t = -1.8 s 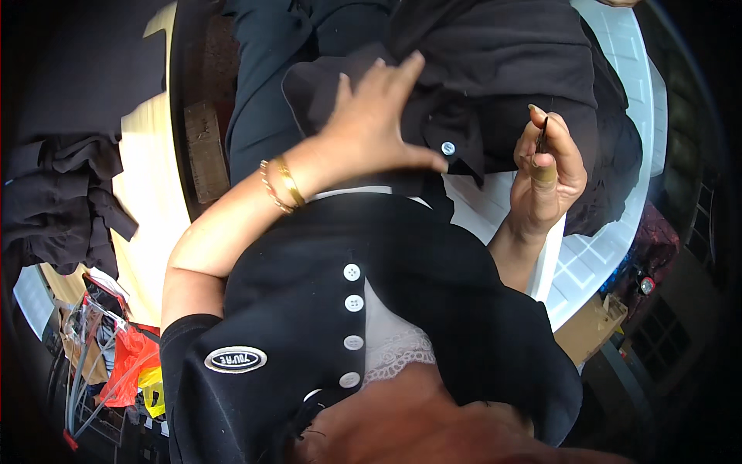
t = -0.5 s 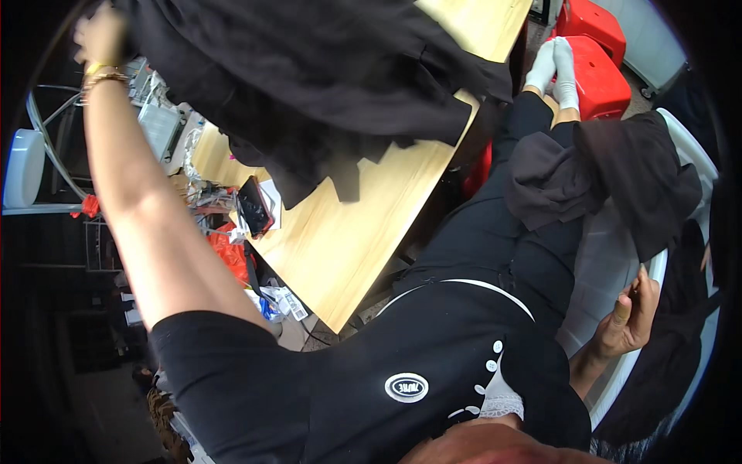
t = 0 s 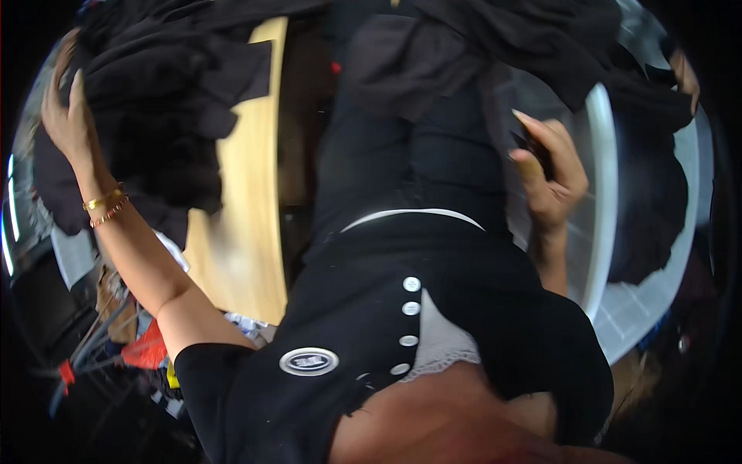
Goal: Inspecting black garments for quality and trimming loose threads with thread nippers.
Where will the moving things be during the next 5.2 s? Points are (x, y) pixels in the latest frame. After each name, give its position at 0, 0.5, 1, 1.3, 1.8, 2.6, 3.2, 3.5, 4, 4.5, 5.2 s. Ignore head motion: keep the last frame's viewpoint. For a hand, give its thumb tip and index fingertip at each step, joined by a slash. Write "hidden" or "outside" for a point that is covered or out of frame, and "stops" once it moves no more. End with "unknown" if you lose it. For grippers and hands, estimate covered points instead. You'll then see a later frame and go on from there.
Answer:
black button-up shirt: (464, 41) (470, 53) (396, 65) (364, 77) (334, 71) (438, 100) (431, 98) (436, 93) (442, 92) (443, 93) (443, 100)
black thread nippers: (536, 151) (520, 128) (477, 97) (471, 101) (415, 83) (494, 174) (491, 128) (473, 115) (468, 112) (465, 112) (475, 113)
left hand: (81, 75)/(67, 71) (413, 91)/(418, 73) (271, 64)/(313, 40) (234, 88)/(265, 63) (210, 98)/(232, 78) (428, 112)/(428, 88) (435, 118)/(436, 94) (442, 115)/(441, 92) (446, 116)/(444, 96) (448, 118)/(441, 101) (446, 116)/(447, 96)
right hand: (509, 150)/(522, 116) (508, 130)/(510, 114) (442, 103)/(463, 65) (440, 104)/(443, 90) (396, 86)/(414, 74) (461, 172)/(481, 178) (472, 138)/(484, 118) (460, 125)/(469, 102) (458, 125)/(467, 101) (458, 123)/(466, 102) (454, 119)/(455, 99)

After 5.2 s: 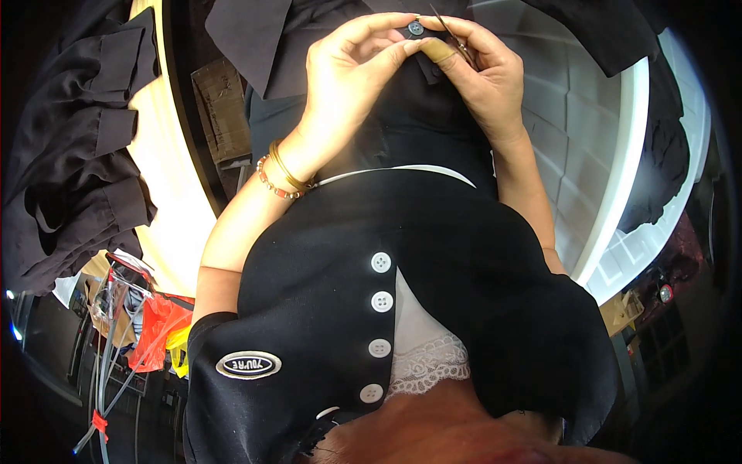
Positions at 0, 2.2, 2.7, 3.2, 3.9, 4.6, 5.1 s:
black button-up shirt: (406, 29) (389, 49) (391, 47) (386, 49) (404, 45) (385, 28) (394, 5)
black thread nippers: (457, 42) (424, 41) (455, 30) (442, 48) (460, 51) (434, 41) (437, 29)
left hand: (412, 47)/(412, 19) (391, 39)/(390, 24) (392, 31)/(388, 25) (390, 28)/(385, 22) (403, 31)/(405, 13) outside outside
right hand: (424, 51)/(425, 22) (415, 43)/(405, 21) (423, 33)/(419, 18) (419, 52)/(426, 19) (439, 56)/(447, 21) (435, 56)/(431, 15) (440, 44)/(443, 5)

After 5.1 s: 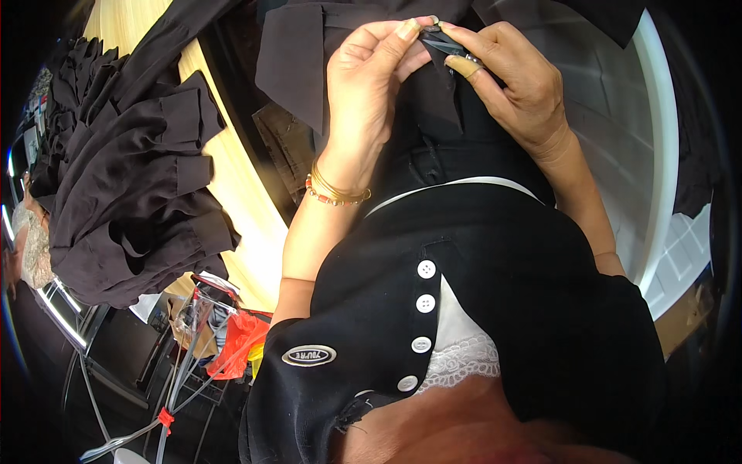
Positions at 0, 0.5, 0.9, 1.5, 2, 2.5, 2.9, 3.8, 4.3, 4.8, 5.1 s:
black button-up shirt: (406, 35) (409, 23) (402, 21) (418, 17) (417, 18) (420, 30) (376, 43) (420, 38) (396, 53) (419, 66) (431, 60)
black thread nippers: (451, 48) (455, 42) (461, 45) (471, 43) (469, 43) (478, 42) (503, 42) (458, 62) (471, 90) (498, 78) (521, 88)
left hand: (404, 25)/(415, 23) (408, 30)/(418, 27) (432, 47)/(432, 40) (436, 47)/(415, 18) (433, 45)/(415, 18) (423, 37)/(406, 9) (318, 246)/(312, 176) (318, 453)/outside (422, 42)/(440, 54) (410, 37)/(423, 42) (465, 42)/outside
right hand: (460, 60)/(447, 24) (463, 59)/(454, 26) (469, 58)/(458, 30) (476, 61)/(467, 27) (476, 59)/(466, 27) (483, 55)/(476, 26) (471, 51)/(470, 16) (464, 46)/(454, 34) (464, 69)/(465, 58) (470, 82)/(481, 58) (499, 96)/(497, 83)

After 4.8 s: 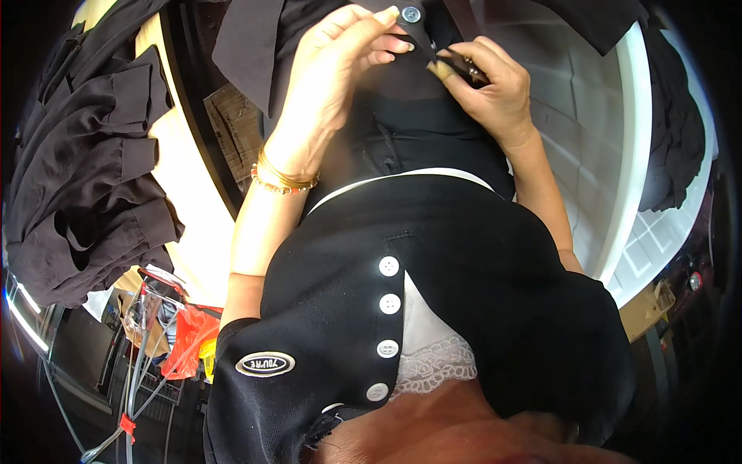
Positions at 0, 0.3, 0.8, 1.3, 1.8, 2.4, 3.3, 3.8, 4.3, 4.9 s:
black button-up shirt: (388, 41) (407, 29) (406, 40) (391, 44) (404, 36) (427, 6) outside outside outside outside
black thread nippers: (465, 70) (490, 80) (505, 53) (472, 48) (493, 41) (488, 29) (572, 46) (552, 39) (564, 72) outside
left hand: (379, 18)/(392, 25) (438, 27)/outside (415, 20)/(428, 18) (423, 6)/(427, 29) (435, 2)/(430, 9) outside/(411, 4) (508, 215)/(492, 223) outside outside unknown
right hand: (435, 71)/(451, 48) (464, 87)/(465, 73) (464, 59)/(478, 25) (456, 56)/(462, 24) (453, 41)/(463, 26) (459, 34)/(472, 0) (555, 47)/(567, 0) (511, 30)/outside (513, 67)/(533, 13) outside

